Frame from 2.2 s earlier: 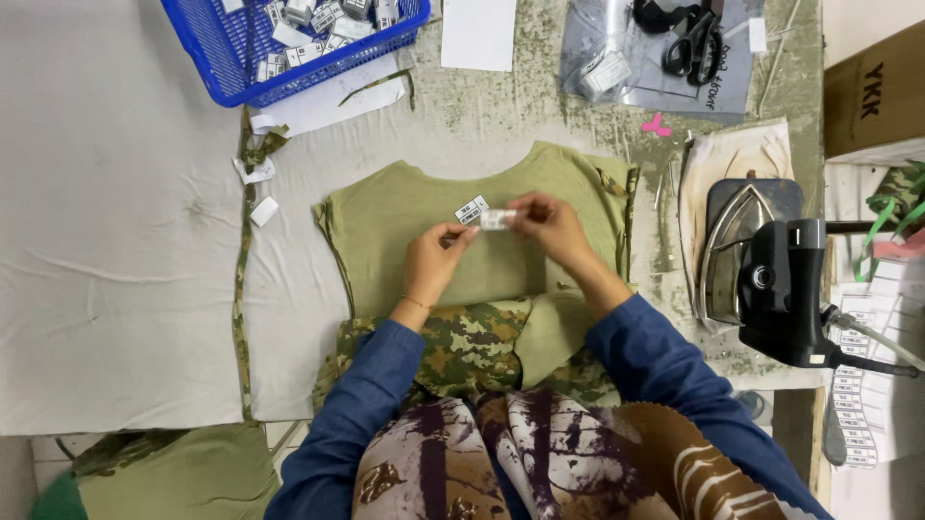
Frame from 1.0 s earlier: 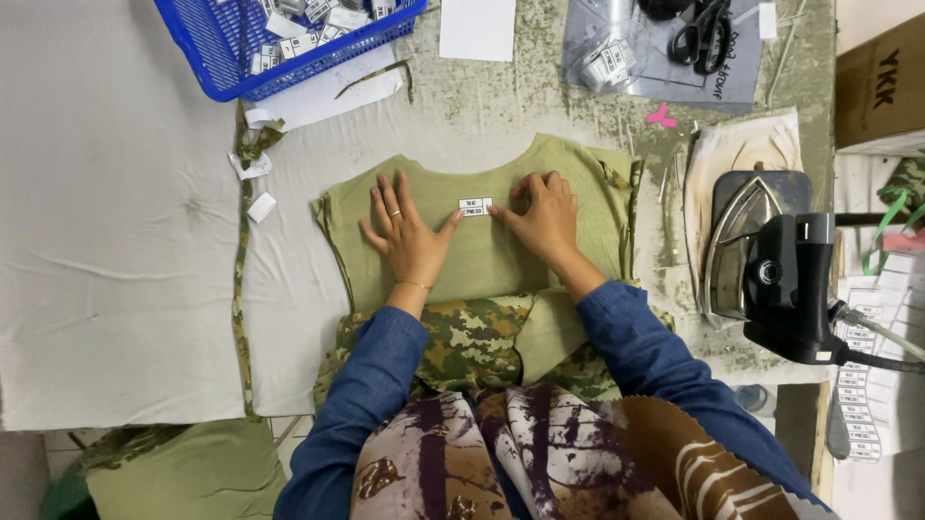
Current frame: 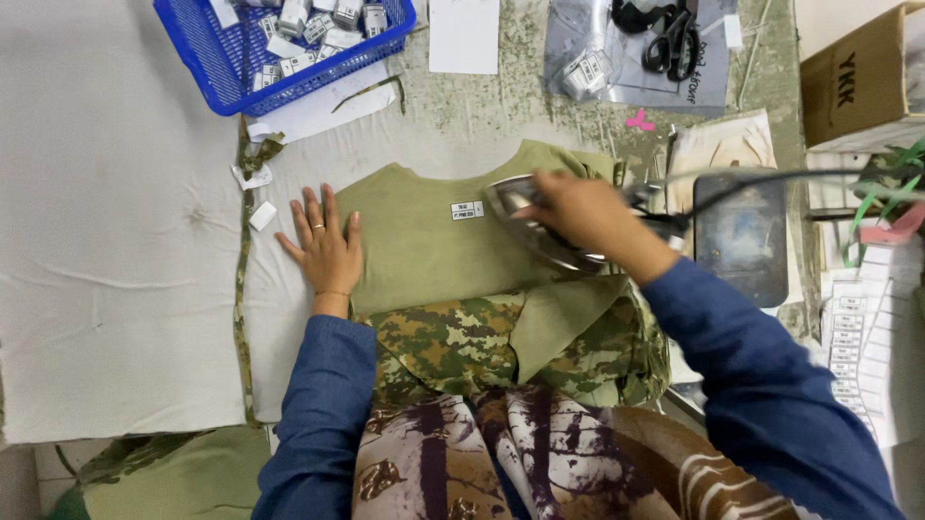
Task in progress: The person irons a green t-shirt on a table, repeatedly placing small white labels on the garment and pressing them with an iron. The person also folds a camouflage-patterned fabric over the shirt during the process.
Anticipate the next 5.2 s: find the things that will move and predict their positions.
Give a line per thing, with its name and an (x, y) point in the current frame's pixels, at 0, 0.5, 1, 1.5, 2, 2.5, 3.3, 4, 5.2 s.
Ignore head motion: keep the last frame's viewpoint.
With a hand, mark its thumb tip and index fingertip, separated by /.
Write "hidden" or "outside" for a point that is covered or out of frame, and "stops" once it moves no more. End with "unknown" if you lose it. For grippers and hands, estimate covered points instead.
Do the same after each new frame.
black steam iron: (561, 224) (613, 216) (758, 257) stops
green and camouflage shirt panel: (513, 332) (513, 332) (516, 337) (488, 288) (499, 357) (490, 359) (492, 340) (484, 244) (472, 243)
left hand: (355, 218)/(327, 189) (347, 215)/(316, 190) (497, 315)/(494, 292) (411, 281)/(396, 271) (419, 399)/(420, 387) (453, 361)/(444, 357) (461, 331)/(447, 311) (395, 186)/(378, 184) (450, 383)/(441, 368)
right hand: (524, 217)/(537, 183) (588, 161)/(614, 144) (571, 258)/(585, 221) (580, 228)/(585, 214) (623, 319)/(605, 313) (528, 344)/(529, 336) (555, 318)/(537, 297) (566, 160)/(572, 154) (548, 103)/(541, 100)

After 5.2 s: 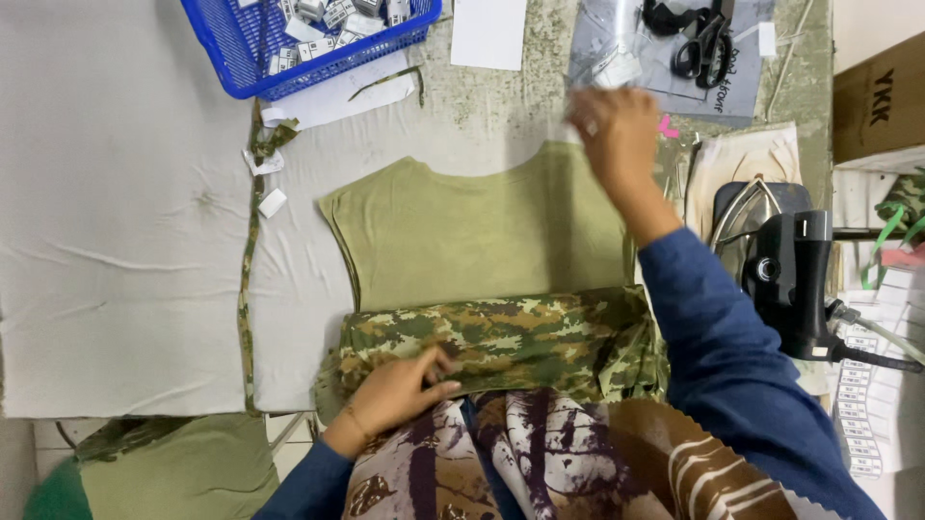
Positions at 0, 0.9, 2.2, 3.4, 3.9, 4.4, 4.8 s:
black steam iron: (781, 277) (781, 277) (512, 237) (790, 281) stops
green and camouflage shirt panel: (499, 339) (499, 339) (499, 339) (503, 338) (501, 245) (504, 238) (492, 239)
left hand: (458, 386)/(449, 370) (478, 229)/(413, 176) (357, 208)/(342, 179) (452, 356)/(450, 325) (422, 194)/(404, 196) (493, 271)/(498, 228) (427, 222)/(401, 185)
right hand: (576, 104)/(570, 101) (511, 222)/(535, 211) (466, 268)/(461, 223) (582, 300)/(570, 288) (596, 187)/(606, 176) (573, 158)/(582, 142) (624, 63)/(632, 50)

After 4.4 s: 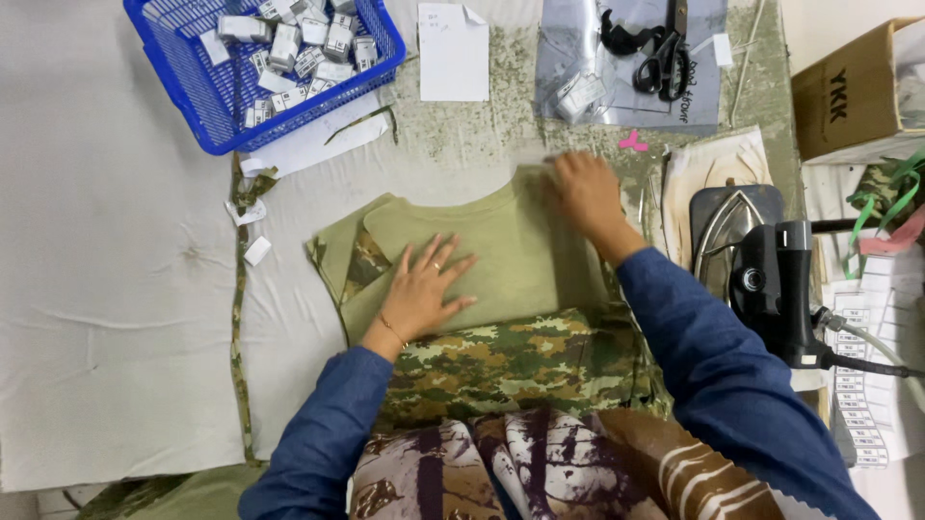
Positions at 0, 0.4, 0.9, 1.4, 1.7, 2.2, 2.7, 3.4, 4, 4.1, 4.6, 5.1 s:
black steam iron: (766, 282) (766, 282) (766, 282) (766, 282) (766, 282) (766, 282) (735, 266) (609, 244) (756, 284) stops
small white label: hidden (586, 89) (479, 242) (473, 250) (473, 249) (470, 251) (466, 254) (466, 254) (466, 254) (466, 254) hidden hidden
green and camouflage shirt panel: (499, 368) (499, 368) (499, 368) (499, 368) (499, 368) (499, 368) (499, 368) (499, 368) (489, 361) (490, 343) (476, 271) (474, 267)
left hand: (477, 300)/(478, 257) (407, 259)/(378, 225) (466, 254)/(442, 223) (456, 257)/(401, 221) (456, 260)/(391, 217) (455, 259)/(402, 215) (312, 269)/(286, 252) (488, 397)/(478, 365) (492, 350)/(474, 328) (460, 356)/(463, 327) (372, 224)/(358, 224) (421, 254)/(403, 220)
right hand: (545, 182)/(552, 166) (584, 87)/(591, 74) (481, 236)/(476, 236) (484, 256)/(496, 240) (484, 252)/(506, 234) (482, 252)/(513, 238) (719, 211)/(753, 211) (582, 204)/(611, 182) (498, 354)/(500, 309) (550, 302)/(547, 294) (575, 190)/(580, 188) (569, 139)/(572, 120)

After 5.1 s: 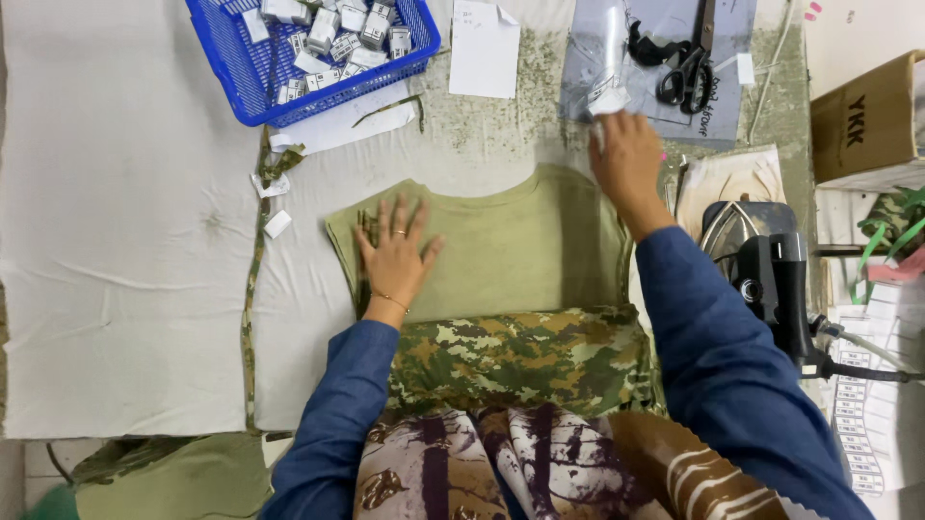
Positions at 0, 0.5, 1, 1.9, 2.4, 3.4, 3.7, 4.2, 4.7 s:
black steam iron: (766, 289) (766, 289) (766, 289) (766, 289) (766, 289) (764, 290) (668, 258) (547, 236) (782, 291)
small white label: hidden hidden (612, 91) (490, 260) (482, 238) stops
left hand: (439, 238)/(425, 203) (430, 225)/(405, 188) (429, 227)/(405, 190) (478, 273)/(483, 225) (472, 245)/(419, 200) (395, 231)/(353, 205) (367, 234)/(341, 212) (343, 236)/(323, 213) (372, 245)/(338, 217)
right hand: (594, 139)/(598, 120) (611, 89)/(632, 88) (629, 83)/(628, 104) (479, 266)/(476, 253) (490, 239)/(495, 227) (774, 234)/(814, 249) (643, 231)/(677, 208) (512, 225)/(536, 188) (758, 237)/(846, 219)

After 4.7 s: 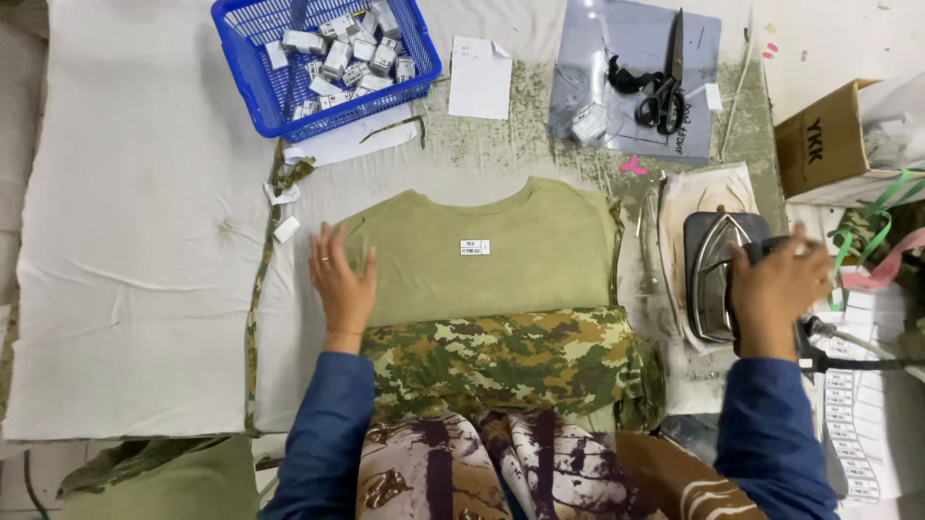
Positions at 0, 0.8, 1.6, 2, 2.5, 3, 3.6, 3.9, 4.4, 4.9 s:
black steam iron: (754, 292) (755, 294) (755, 294) (755, 294) (755, 294) (755, 294) (755, 294) (755, 294) (753, 287) (486, 253)
small white label: hidden hidden hidden hidden (586, 124) (487, 229) (481, 251) stops
green and camouflage shirt panel: (496, 361) (492, 349) (483, 267) stops
left hand: (373, 251)/(343, 226) (477, 331)/(471, 323) (388, 216)/(376, 218) (448, 263)/(453, 243) (422, 237)/(406, 204) (474, 236)/(466, 239) (466, 256)/(417, 220) (467, 258)/(415, 219) (383, 237)/(354, 207) (365, 239)/(353, 213)
right hand: (730, 244)/(806, 226) (517, 332)/(522, 322) (575, 207)/(584, 200) (528, 240)/(521, 214) (590, 127)/(595, 128) (504, 223)/(503, 224) (495, 248)/(518, 241) (496, 249)/(519, 240) (758, 239)/(793, 256) (441, 269)/(447, 236)

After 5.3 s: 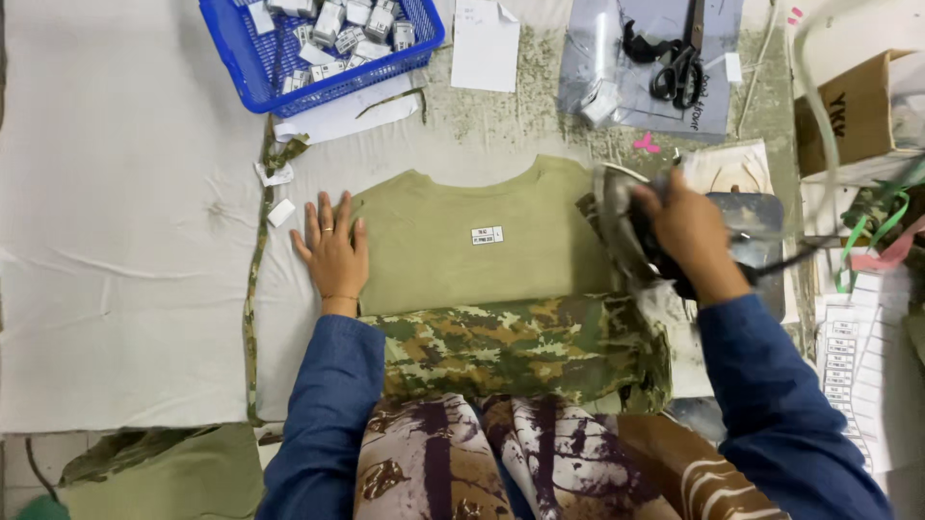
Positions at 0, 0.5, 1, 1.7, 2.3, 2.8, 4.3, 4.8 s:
black steam iron: (650, 235) (765, 278) stops
small white label: hidden hidden hidden hidden hidden (627, 92) (490, 241) (481, 234)
green and camouflage shirt panel: (499, 350) (499, 350) (500, 342) (490, 251) stops
left hand: (361, 223)/(348, 196) (465, 291)/(465, 277) (495, 352)/(491, 330) (393, 207)/(381, 204) (453, 238)/(433, 202) (423, 220)/(399, 186) (491, 241)/(479, 234) (457, 239)/(405, 197)
right hand: (632, 190)/(664, 182) (562, 300)/(577, 268) (519, 331)/(526, 329) (569, 202)/(584, 197) (581, 149)/(584, 138) (615, 101)/(623, 76) (505, 240)/(514, 210) (496, 239)/(518, 223)

